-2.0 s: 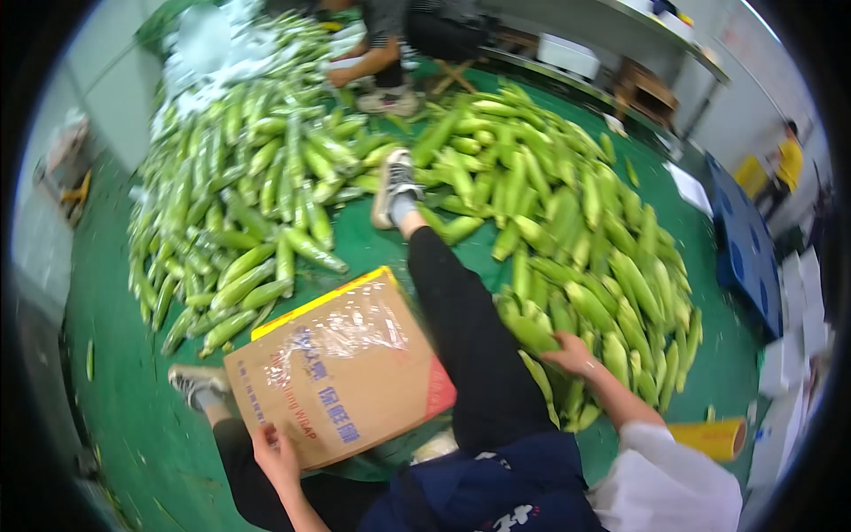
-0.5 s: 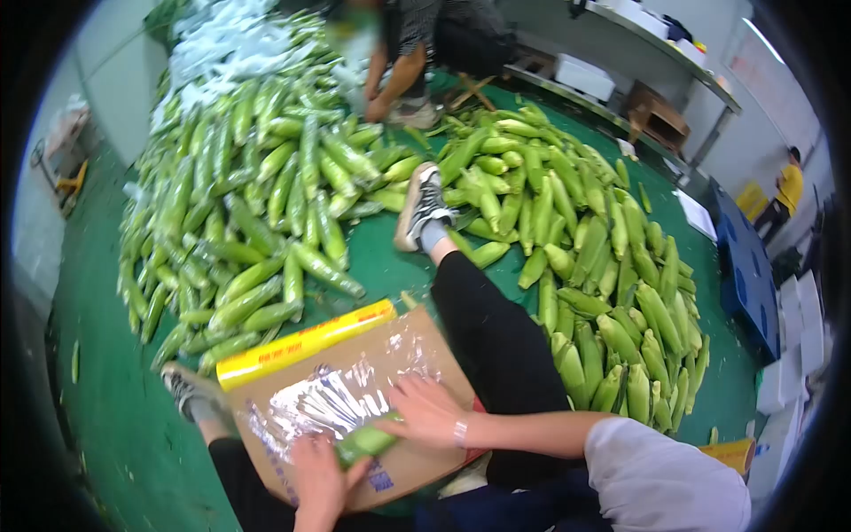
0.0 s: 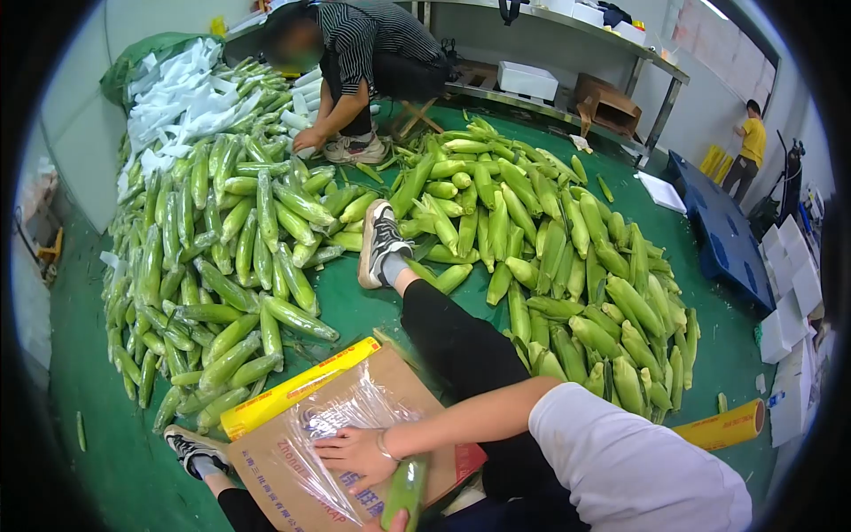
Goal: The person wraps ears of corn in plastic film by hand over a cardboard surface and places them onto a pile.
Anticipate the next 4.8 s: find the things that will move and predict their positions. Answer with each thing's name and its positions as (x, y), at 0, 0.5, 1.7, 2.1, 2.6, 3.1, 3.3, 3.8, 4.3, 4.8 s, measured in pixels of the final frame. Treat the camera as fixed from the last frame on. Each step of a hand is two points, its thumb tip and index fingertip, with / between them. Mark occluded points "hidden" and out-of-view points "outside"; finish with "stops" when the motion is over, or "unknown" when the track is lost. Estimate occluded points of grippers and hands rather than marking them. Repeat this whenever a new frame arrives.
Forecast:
ear of corn: (404, 492) outside (179, 199) hidden hidden hidden hidden hidden hidden hidden
ear of corn: (347, 241) (347, 241) (347, 241) (347, 241) (360, 240) (444, 300) hidden hidden hidden hidden
ear of corn: hidden hidden hidden (317, 201) (317, 201) (317, 201) (317, 201) (317, 201) (336, 195) (475, 223)
film-wrapped ear of corn: hidden hidden (334, 202) (334, 202) (334, 202) (334, 202) (334, 202) (357, 232) (359, 245) (369, 233)
left hand: (399, 512)/(380, 501) outside (169, 222)/(157, 199) (339, 233)/(339, 239) (350, 228)/(351, 241) (447, 292)/(460, 301) (491, 270)/(496, 285) (378, 226)/(372, 217) (368, 235)/(363, 235) (370, 221)/(366, 218)
right hand: (357, 491)/(319, 458) (440, 487)/(436, 491) (398, 235)/(399, 229) (359, 193)/(357, 193) (341, 206)/(341, 203) (391, 243)/(419, 241) (452, 248)/(484, 241) (321, 190)/(325, 190) (326, 192)/(338, 191) (467, 214)/(468, 218)

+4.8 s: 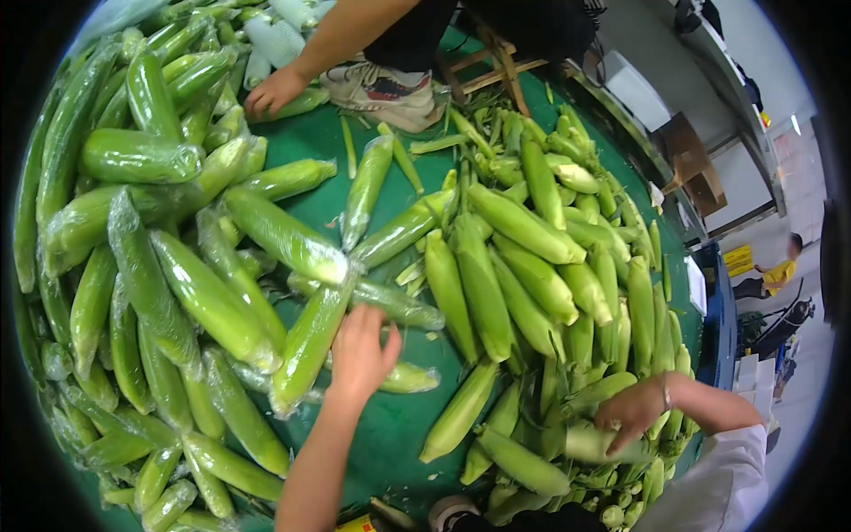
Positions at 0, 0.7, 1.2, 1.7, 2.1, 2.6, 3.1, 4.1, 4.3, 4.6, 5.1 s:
film-wrapped ear of corn: (392, 376) (296, 274) (295, 313) (295, 313) (295, 313) (295, 313) (295, 313) hidden hidden hidden hidden
ear of corn: (460, 408) (478, 386) (490, 419) hidden hidden hidden hidden hidden hidden hidden hidden
left hand: (397, 339)/(388, 331) (355, 272)/(304, 228) (532, 464)/(506, 451) (485, 302)/(469, 281) (485, 260)/(459, 239) (550, 405)/(537, 373) (590, 490)/(596, 459) unknown
right hand: (601, 441)/(589, 420) (504, 376)/(492, 332) (589, 466)/(584, 443) (504, 179)/(512, 156) (500, 185)/(509, 170) (597, 342)/(597, 335) (620, 454)/(618, 428) unknown

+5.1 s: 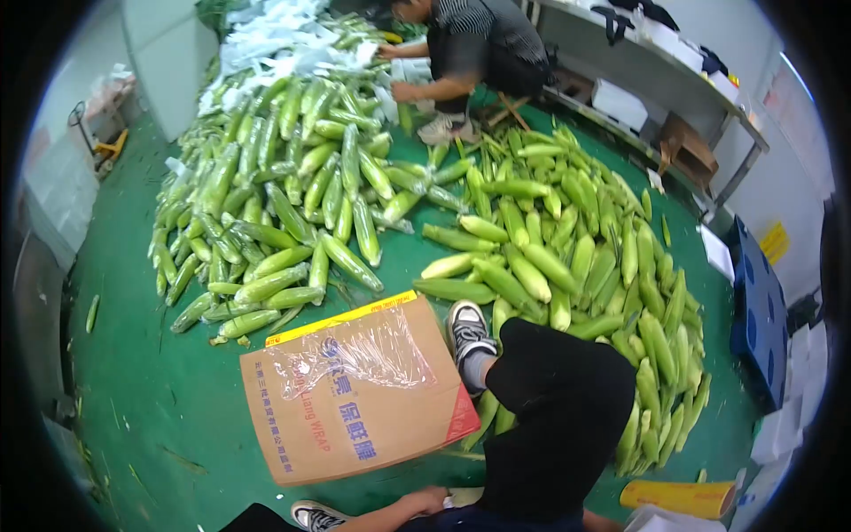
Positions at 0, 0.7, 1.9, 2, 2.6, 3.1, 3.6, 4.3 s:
ear of corn: hidden (694, 364) (354, 381) (375, 426) (379, 432) (402, 470) (271, 257) hidden
left hand: (445, 509)/(442, 502) (291, 420)/(270, 412) (337, 414)/(320, 391) (355, 455)/(343, 431) (369, 452)/(352, 438) (385, 496)/(377, 482) (243, 230)/(252, 229) (272, 403)/(271, 413)
right hand: (550, 488)/(568, 473) (660, 426)/(694, 388) (418, 339)/(416, 329) (400, 388)/(401, 372) (336, 417)/(322, 390) (436, 421)/(435, 427) (519, 262)/(538, 251) (332, 381)/(317, 351)

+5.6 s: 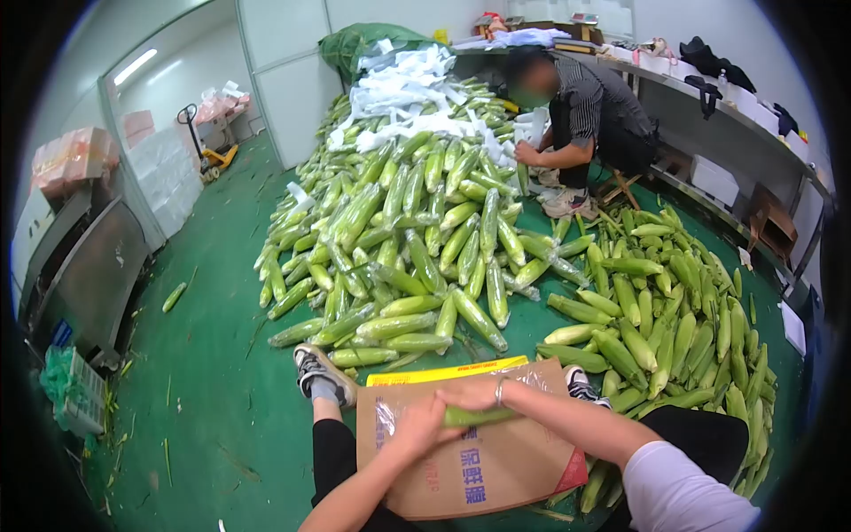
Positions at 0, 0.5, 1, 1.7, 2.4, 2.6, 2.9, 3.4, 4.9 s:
ear of corn: (476, 414) (516, 522) (503, 318) (361, 309) (361, 309) (361, 309) (361, 309) (361, 309) hidden
ear of corn: hidden hidden hidden (445, 388) (468, 414) (459, 472) (451, 412) outside (447, 311)
ear of corn: hidden hidden hidden (614, 348) (614, 348) (614, 348) (614, 348) (614, 348) (467, 392)
left hand: (463, 431)/(443, 402) outside (465, 279)/(472, 287) (390, 416)/(393, 427) (449, 437)/(437, 412) (462, 488)/(448, 455) (450, 419)/(437, 387) outside (444, 404)/(430, 385)
right hand: (435, 398)/(438, 403) (489, 478)/(482, 475) (573, 349)/(581, 344) (469, 396)/(452, 362) (550, 366)/(543, 372) (490, 459)/(498, 435) (425, 382)/(430, 387) (483, 473)/(476, 465) (462, 403)/(455, 374)

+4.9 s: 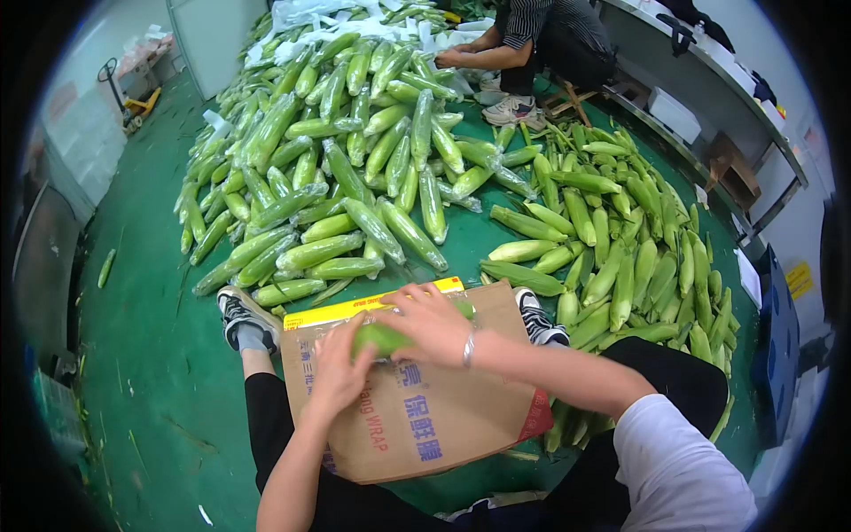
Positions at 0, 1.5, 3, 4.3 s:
ear of corn: (403, 331) (477, 483) (316, 171) (316, 171)
ear of corn: (521, 277) (521, 277) (402, 320) (464, 486)
left hand: (376, 350)/(357, 327) (467, 512)/(442, 496) (389, 360)/(355, 318) (457, 512)/(441, 513)
right hand: (397, 348)/(384, 313) (494, 428)/(493, 436) (416, 369)/(432, 335) (462, 445)/(450, 433)

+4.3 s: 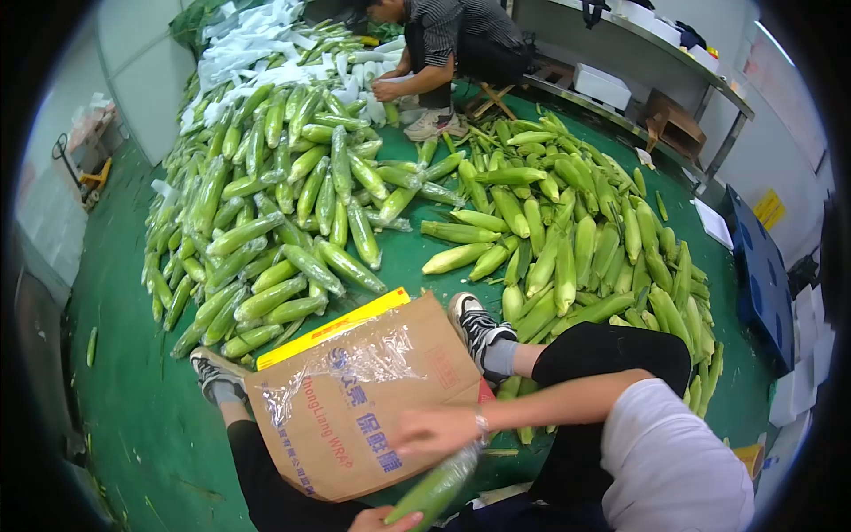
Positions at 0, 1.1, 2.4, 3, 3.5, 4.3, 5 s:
ear of corn: (432, 489) (245, 216) stops
pale ear of corn: (456, 258) (321, 305) (326, 360) (425, 485) (398, 390) hidden hidden
ear of corn: (493, 258) (493, 258) (493, 258) (493, 258) (493, 258) (412, 230) (341, 364)
left hand: (414, 513)/(405, 516) (293, 402)/(282, 411) (334, 387)/(305, 354) (415, 481)/(432, 495) (385, 411)/(371, 400) (289, 414)/(266, 420) (336, 389)/(309, 357)
right hand: (408, 451)/(400, 442) (347, 323)/(329, 280) (311, 329)/(315, 317) (376, 427)/(349, 397) (428, 328)/(418, 335) (416, 251)/(415, 223) (379, 379)/(379, 359)

